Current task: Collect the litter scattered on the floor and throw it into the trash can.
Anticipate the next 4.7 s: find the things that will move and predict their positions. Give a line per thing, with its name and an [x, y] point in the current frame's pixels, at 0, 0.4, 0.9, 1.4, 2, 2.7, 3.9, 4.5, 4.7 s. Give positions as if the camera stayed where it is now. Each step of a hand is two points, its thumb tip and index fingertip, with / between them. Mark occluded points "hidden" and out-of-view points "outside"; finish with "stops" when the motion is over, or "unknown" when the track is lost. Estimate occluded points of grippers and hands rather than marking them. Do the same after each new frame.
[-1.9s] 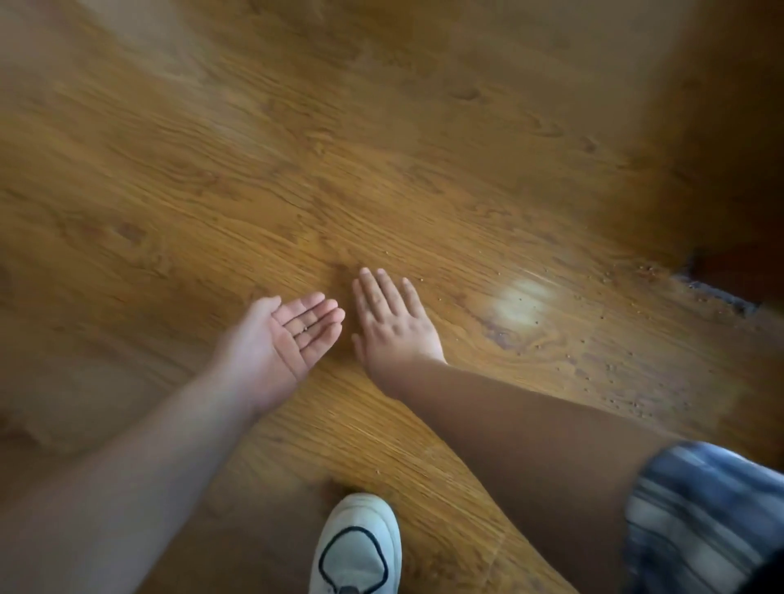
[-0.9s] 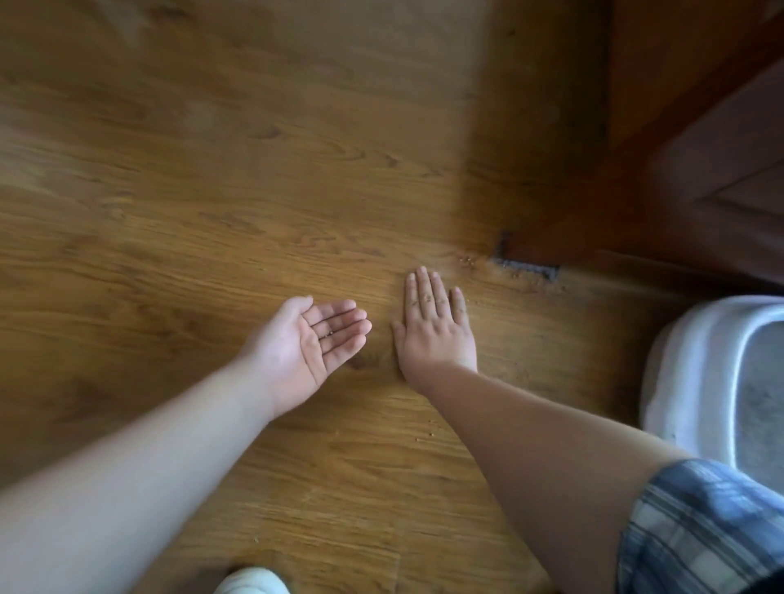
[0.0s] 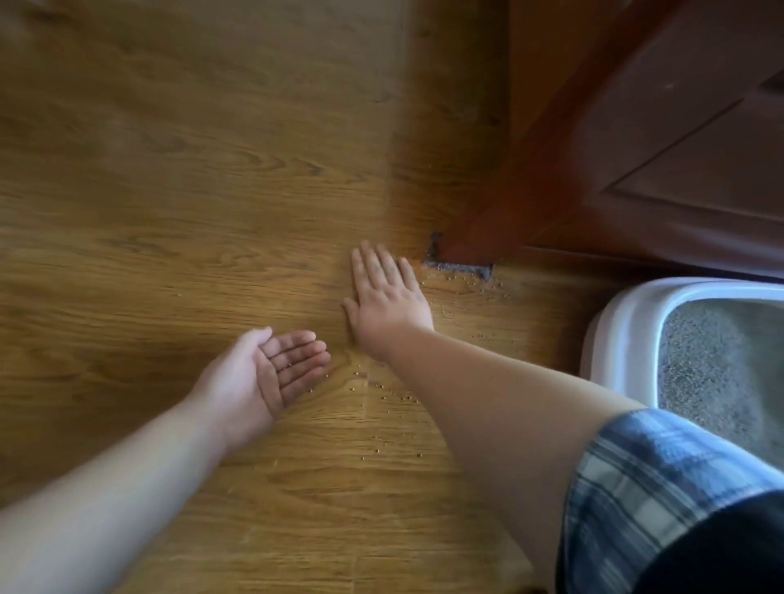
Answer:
loose grey cat litter granules: [386, 386] [439, 376] [441, 365] [434, 349] [435, 354] [430, 366] stops
small handful of grey cat litter: [290, 364] [316, 361] [346, 358] [375, 355] [354, 358] [328, 362] [191, 392] [248, 386] [287, 398]
left hand: [275, 331]/[315, 340] [336, 316]/[375, 326] [382, 318]/[418, 329] [366, 323]/[401, 334] [354, 326]/[389, 336] [317, 329]/[354, 339] [176, 357]/[219, 361] [239, 352]/[280, 361] [278, 360]/[317, 373]
right hand: [350, 292]/[363, 247] [427, 323]/[439, 284] [448, 329]/[446, 292] [464, 345]/[462, 305] [456, 340]/[438, 309] [429, 303]/[412, 276] [212, 382]/[217, 322] [324, 434]/[330, 375] [279, 542]/[267, 479]

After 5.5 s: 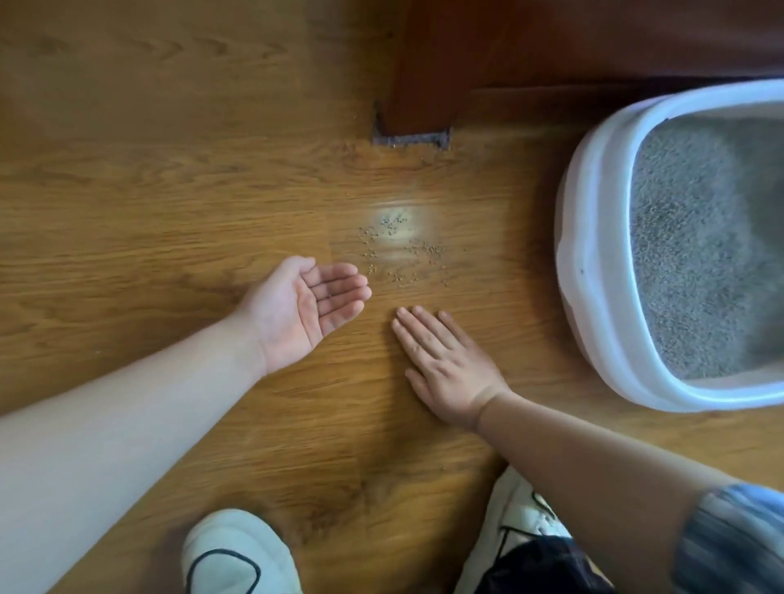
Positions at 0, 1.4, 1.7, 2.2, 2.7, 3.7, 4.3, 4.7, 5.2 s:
loose grey cat litter granules: [401, 250] [376, 243] [375, 246] [374, 255] [376, 262] [391, 261] [391, 261] [391, 256] [393, 252]
small handful of grey cat litter: [330, 295] [292, 281] [296, 283] [279, 285] [250, 296] [248, 304] [281, 302] [286, 279] [324, 272]
left hand: [320, 263]/[358, 272] [279, 251]/[317, 257] [280, 252]/[320, 260] [265, 254]/[306, 258] [232, 263]/[276, 266] [230, 269]/[274, 272] [266, 266]/[310, 275] [272, 243]/[319, 257] [304, 244]/[350, 246]
right hand: [412, 367]/[401, 318] [413, 247]/[423, 196] [439, 224]/[439, 176] [403, 279]/[376, 243] [349, 264]/[357, 213] [339, 399]/[333, 340] [409, 352]/[416, 301] [418, 324]/[416, 267] [411, 275]/[444, 277]

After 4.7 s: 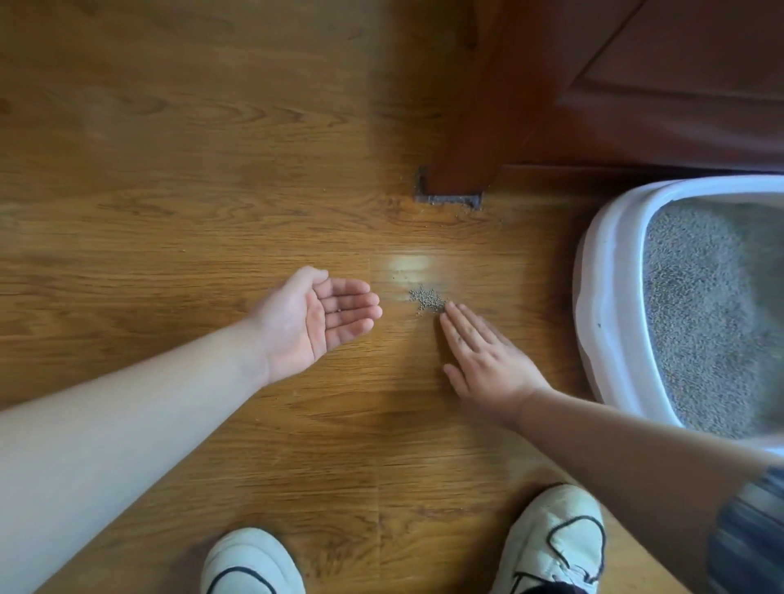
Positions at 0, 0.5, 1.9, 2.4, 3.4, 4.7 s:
small handful of grey cat litter: [339, 310] [369, 307] [387, 340] [387, 344] [388, 353] [378, 354]
left hand: [331, 278]/[371, 292] [355, 281]/[395, 286] [362, 325]/[399, 316] [382, 340]/[416, 336] [365, 337]/[401, 331] [352, 335]/[389, 329]
right hand: [447, 361]/[447, 310] [443, 316]/[472, 320] [438, 296]/[445, 312] [399, 351]/[415, 357] [443, 304]/[445, 307] [404, 293]/[433, 288]

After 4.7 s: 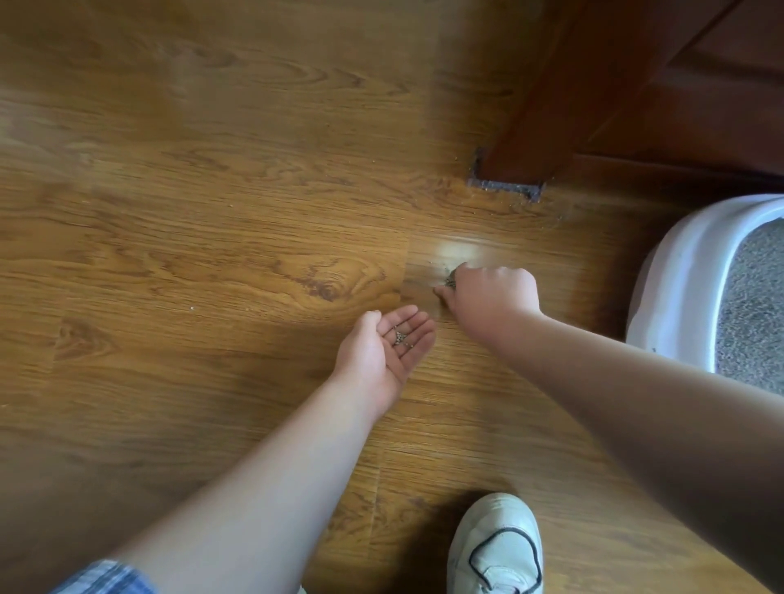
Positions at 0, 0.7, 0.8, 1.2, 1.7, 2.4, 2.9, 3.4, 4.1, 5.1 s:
loose grey cat litter granules: [452, 280] [454, 285] [454, 285] [459, 287] [463, 289] [469, 307] [461, 299] [470, 306] stops
small handful of grey cat litter: [401, 338] [414, 338] [421, 339] [410, 348] [402, 345] [409, 351] [414, 348] [415, 350] [415, 352] [423, 350]
left hand: [378, 315]/[416, 314] [393, 314]/[429, 316] [401, 314]/[438, 315] [394, 321]/[432, 325] [386, 319]/[424, 322] [394, 325]/[432, 328] [398, 324]/[434, 326] [406, 321]/[438, 321] [400, 328]/[437, 331] [409, 324]/[446, 327]
right hand: [438, 280]/[471, 280] [459, 291]/[465, 305] [437, 319]/[446, 324] [457, 292]/[451, 288] [477, 338]/[456, 295] [446, 312]/[486, 303] [484, 310]/[473, 297] [415, 337]/[423, 334] [458, 323]/[494, 326] [446, 327]/[460, 339]

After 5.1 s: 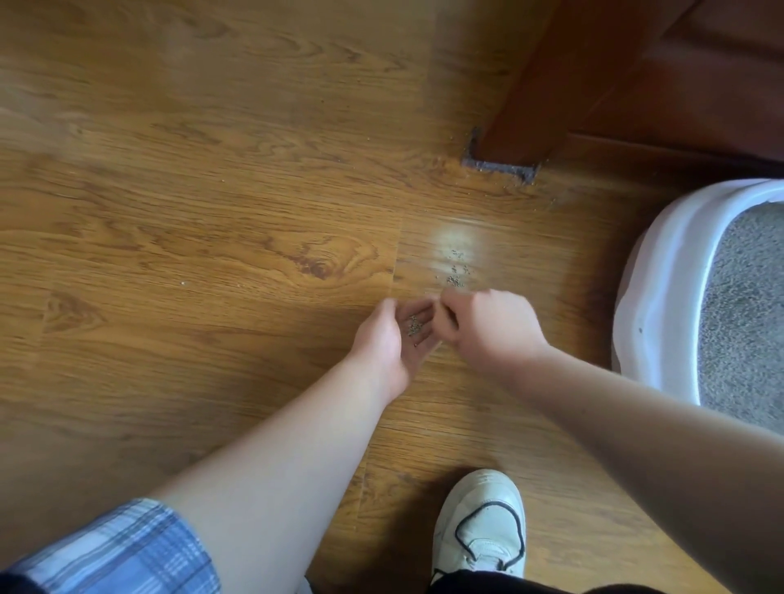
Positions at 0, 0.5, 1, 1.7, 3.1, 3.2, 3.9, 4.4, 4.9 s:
loose grey cat litter granules: [457, 274] [457, 274] [459, 277] [466, 284] [467, 296] stops
small handful of grey cat litter: [414, 327] [397, 322] [392, 324] [389, 325] [372, 291] [374, 292] [386, 299] [394, 306] [387, 306]
left hand: [401, 302]/[437, 305] [381, 300]/[419, 301] [379, 300]/[418, 302] [378, 301]/[415, 303] [363, 263]/[401, 263] [363, 265]/[401, 265] [380, 271]/[416, 273] [387, 278]/[422, 281] [380, 280]/[416, 282]
right hand: [437, 305]/[451, 317] [488, 281]/[483, 280] [498, 322]/[451, 290] [508, 293]/[478, 257] [379, 350]/[388, 300] [395, 341]/[404, 287] [447, 393]/[452, 341] [470, 374]/[481, 325] [480, 348]/[491, 301]

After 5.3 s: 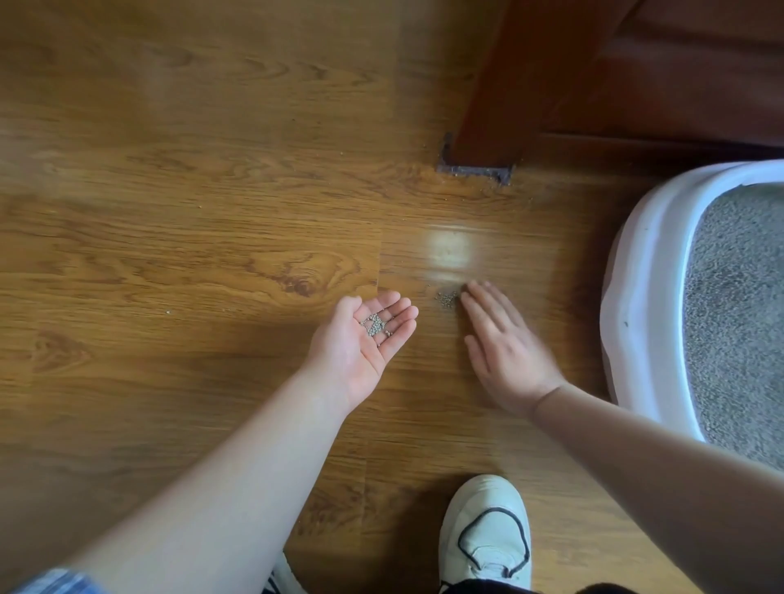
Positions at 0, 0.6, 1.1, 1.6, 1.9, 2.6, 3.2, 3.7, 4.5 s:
small handful of grey cat litter: [375, 325] [379, 330] [386, 326] [393, 329] [387, 329] [373, 329] [359, 327] [369, 331] [380, 331]
left hand: [364, 298]/[401, 298] [366, 306]/[404, 306] [374, 307]/[411, 306] [382, 303]/[412, 297] [379, 311]/[411, 303] [359, 307]/[395, 304] [347, 304]/[383, 299] [356, 308]/[391, 305] [367, 309]/[403, 307]
right hand: [469, 334]/[468, 298] [434, 291]/[457, 282] [456, 293]/[458, 296] [400, 313]/[413, 316] [381, 322]/[397, 321] [460, 321]/[436, 286] [423, 370]/[417, 320] [446, 375]/[452, 326] [441, 291]/[468, 303]

